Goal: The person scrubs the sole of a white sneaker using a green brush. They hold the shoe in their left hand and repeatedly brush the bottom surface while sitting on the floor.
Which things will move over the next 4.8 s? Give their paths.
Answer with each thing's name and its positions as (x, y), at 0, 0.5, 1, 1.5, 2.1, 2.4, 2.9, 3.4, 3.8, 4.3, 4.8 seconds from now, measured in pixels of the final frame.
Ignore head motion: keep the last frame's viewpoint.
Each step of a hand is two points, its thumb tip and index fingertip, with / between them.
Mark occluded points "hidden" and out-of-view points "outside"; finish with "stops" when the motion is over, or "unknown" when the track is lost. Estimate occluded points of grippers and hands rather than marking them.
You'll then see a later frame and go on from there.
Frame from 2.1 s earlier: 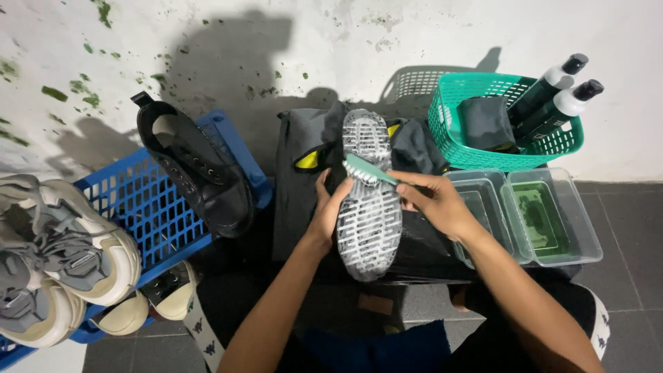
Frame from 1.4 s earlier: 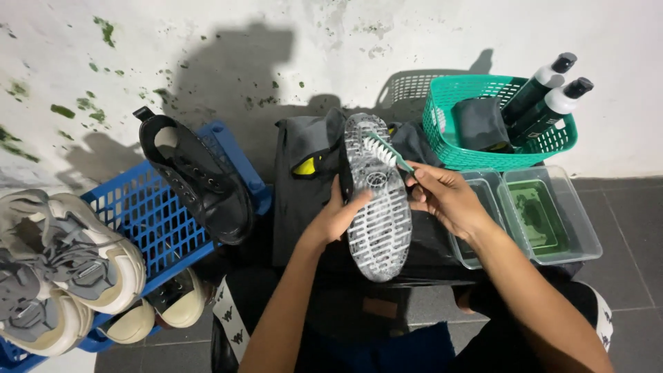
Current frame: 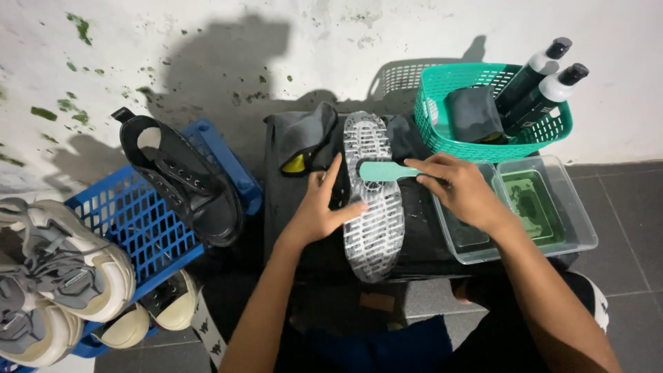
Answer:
green scrub brush: (388, 172) (388, 172) (386, 180) (376, 182) (379, 180) (378, 185) (381, 173) (381, 204) (361, 224) (360, 222) (386, 182)
left hand: (365, 211)/(337, 156) (349, 185)/(350, 150) (359, 198)/(340, 138) (359, 200)/(344, 141) (358, 199)/(344, 143) (359, 200)/(344, 143) (358, 206)/(344, 143) (352, 199)/(342, 143) (353, 198)/(347, 144) stops
right hand: (421, 178)/(405, 163) (423, 179)/(403, 162) (420, 183)/(401, 168) (409, 187)/(392, 173) (409, 191)/(400, 180) (411, 191)/(397, 179) (412, 185)/(404, 176) (416, 202)/(397, 192) (393, 215)/(375, 209) (394, 214)/(376, 207) (420, 186)/(402, 174)

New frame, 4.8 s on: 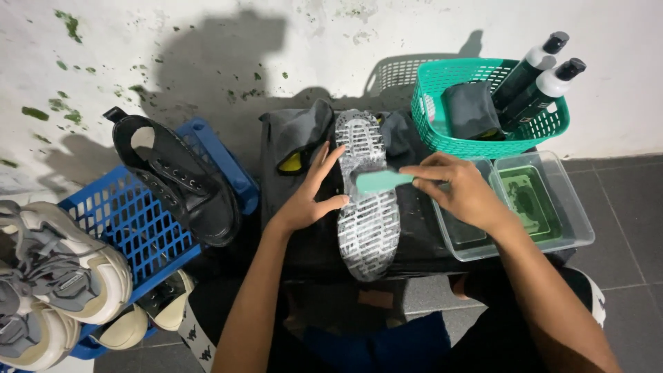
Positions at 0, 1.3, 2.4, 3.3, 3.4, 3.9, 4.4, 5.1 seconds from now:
green scrub brush: (384, 180) (403, 205) (380, 236) (358, 244) (359, 224) (370, 250) (386, 174) (388, 159)
left hand: (351, 199)/(345, 145) (348, 197)/(344, 143) (348, 196)/(343, 143) (346, 185)/(344, 145) (349, 189)/(345, 145) (354, 200)/(343, 143) stops
right hand: (418, 184)/(400, 172) (435, 194)/(413, 183) (408, 216)/(386, 213) (390, 228)/(369, 223) (395, 219)/(377, 211) (397, 231)/(374, 230) (422, 182)/(404, 167) (419, 170)/(410, 154)

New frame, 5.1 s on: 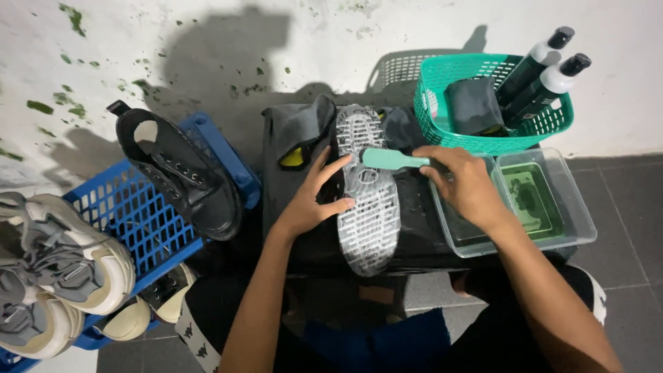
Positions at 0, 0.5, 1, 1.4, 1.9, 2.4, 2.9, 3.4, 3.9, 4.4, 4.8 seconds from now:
green scrub brush: (392, 160) (371, 182) (388, 168) (386, 163) (401, 157) (391, 160) (395, 166) (410, 207) (405, 198) (382, 226) (373, 224)
left hand: (358, 203)/(352, 156) (358, 205)/(351, 153) (358, 206)/(351, 154) (360, 205)/(352, 153) (359, 206)/(346, 147) (358, 205)/(344, 146) (358, 206)/(344, 146) (352, 209)/(343, 150) (356, 205)/(353, 158) (343, 188)/(357, 170) (337, 188)/(357, 170)
right hand: (422, 171)/(414, 155) (404, 192)/(396, 189) (429, 177)/(414, 169) (424, 173)/(414, 168) (439, 164)/(426, 158) (429, 168)/(416, 160) (435, 179)/(417, 166) (452, 207)/(424, 192) (443, 192)/(420, 183) (419, 209)/(394, 204) (410, 213)/(386, 209)

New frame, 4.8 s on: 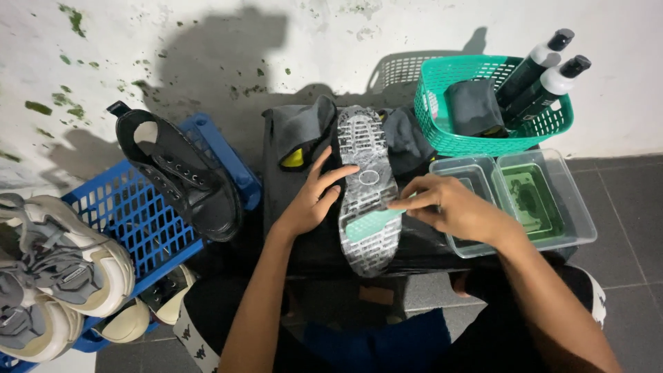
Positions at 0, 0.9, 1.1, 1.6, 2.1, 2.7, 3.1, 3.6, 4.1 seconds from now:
green scrub brush: (373, 223) (377, 230) (370, 258) (394, 251) (393, 251) (383, 230) (375, 224) (359, 229) (364, 221)
right hand: (410, 211)/(386, 207) (417, 217)/(391, 216) (403, 237)/(376, 240) (425, 231)/(402, 231) (428, 233)/(403, 233) (424, 219)/(397, 213) (419, 216)/(393, 207) (413, 223)/(375, 213) (420, 211)/(379, 204)

